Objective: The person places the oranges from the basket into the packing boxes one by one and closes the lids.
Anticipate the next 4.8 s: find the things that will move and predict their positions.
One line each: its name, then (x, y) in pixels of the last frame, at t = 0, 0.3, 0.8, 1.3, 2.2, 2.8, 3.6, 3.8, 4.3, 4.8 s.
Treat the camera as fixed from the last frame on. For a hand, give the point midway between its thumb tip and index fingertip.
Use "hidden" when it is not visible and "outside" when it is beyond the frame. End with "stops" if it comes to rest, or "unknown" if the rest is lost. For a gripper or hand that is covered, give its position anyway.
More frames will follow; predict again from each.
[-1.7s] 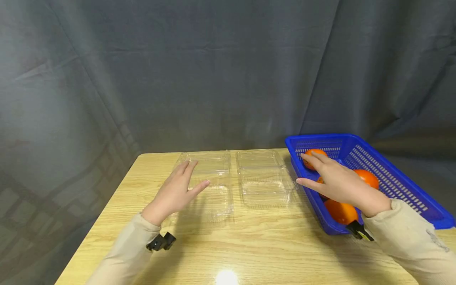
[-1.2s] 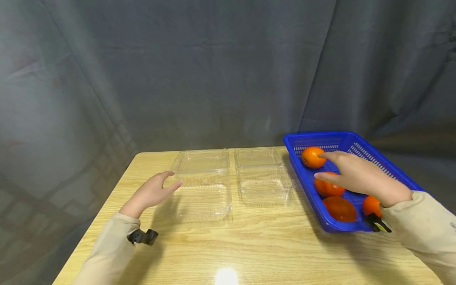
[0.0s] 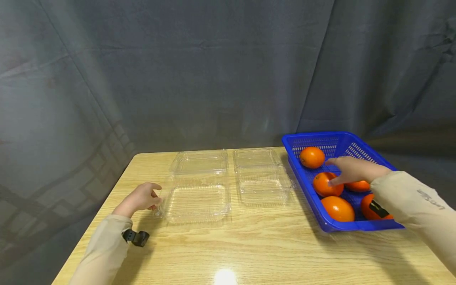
orange: (328, 184) (328, 184) (327, 185) (327, 184) (329, 182) (330, 177) (332, 170) (332, 168) (333, 163) (332, 160)
right hand: (331, 177) (330, 180) (328, 183) (327, 186) (328, 184) (330, 176) (333, 170) (333, 168) (335, 163) (333, 161)

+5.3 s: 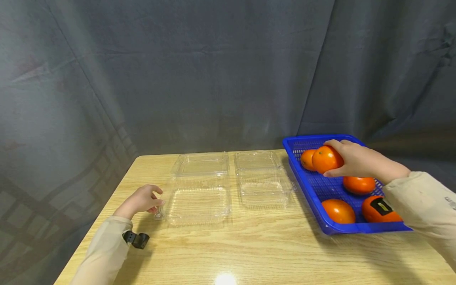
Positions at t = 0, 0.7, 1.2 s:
orange: (328, 161) (322, 158) (315, 160)
right hand: (328, 161) (322, 159) (315, 161)

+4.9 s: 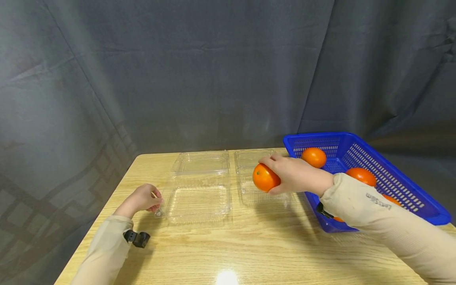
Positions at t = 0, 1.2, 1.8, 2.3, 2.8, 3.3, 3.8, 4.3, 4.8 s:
orange: (266, 177) (254, 184) (248, 186) (241, 189) (235, 191) (228, 192) (222, 192) (219, 191) (217, 190)
right hand: (268, 180) (255, 187) (249, 190) (242, 193) (235, 196) (228, 197) (222, 195) (219, 194) (217, 192)

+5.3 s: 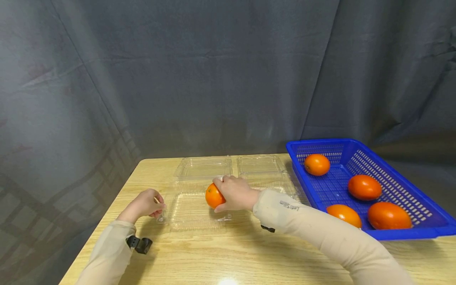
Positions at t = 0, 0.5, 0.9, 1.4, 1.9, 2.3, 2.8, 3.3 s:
orange: (217, 196) (216, 198) (215, 201) (215, 202) (215, 203) (214, 204) stops

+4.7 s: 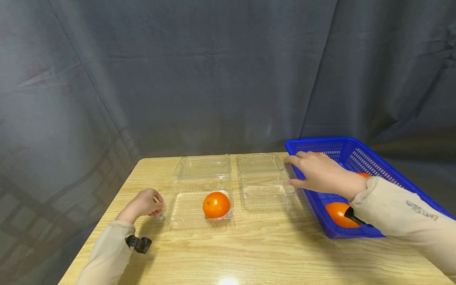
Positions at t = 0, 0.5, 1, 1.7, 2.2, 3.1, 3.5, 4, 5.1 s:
orange: (343, 215) (343, 215) (343, 215) (340, 216) (340, 215) (336, 205) (335, 198) (334, 191) (330, 179)
right hand: (290, 174) (318, 179) (334, 199) (334, 212) (338, 217) (335, 205) (334, 197) (335, 190) (330, 176)

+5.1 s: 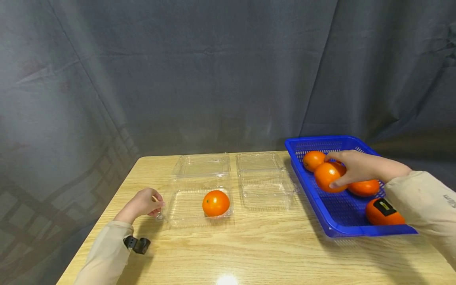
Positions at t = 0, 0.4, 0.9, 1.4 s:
orange: (331, 177) (330, 175) (325, 171) (318, 170)
right hand: (331, 175) (330, 173) (325, 172) (318, 170)

